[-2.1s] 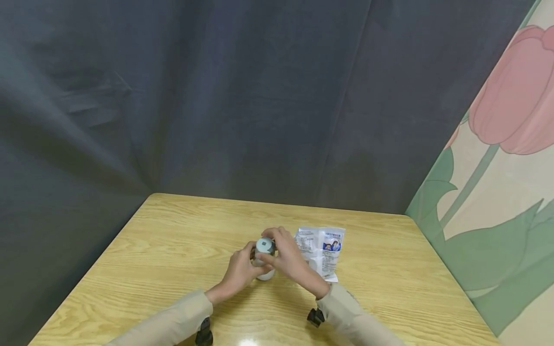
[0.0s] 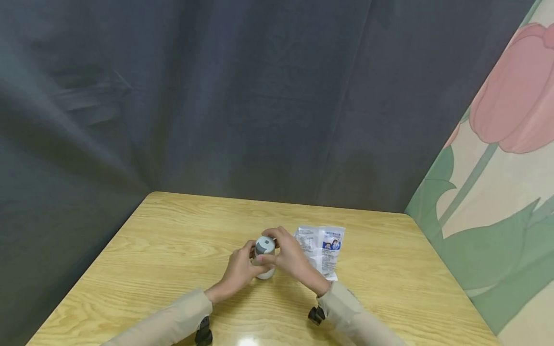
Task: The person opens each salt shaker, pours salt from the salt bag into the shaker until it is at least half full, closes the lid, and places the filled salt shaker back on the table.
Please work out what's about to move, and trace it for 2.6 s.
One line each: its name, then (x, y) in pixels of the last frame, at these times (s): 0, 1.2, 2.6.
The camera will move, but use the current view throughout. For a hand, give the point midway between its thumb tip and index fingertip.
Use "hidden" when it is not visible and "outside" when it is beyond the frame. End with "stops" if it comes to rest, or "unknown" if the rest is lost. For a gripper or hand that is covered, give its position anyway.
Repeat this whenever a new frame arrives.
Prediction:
right hand: (266, 247) (267, 247) (280, 248)

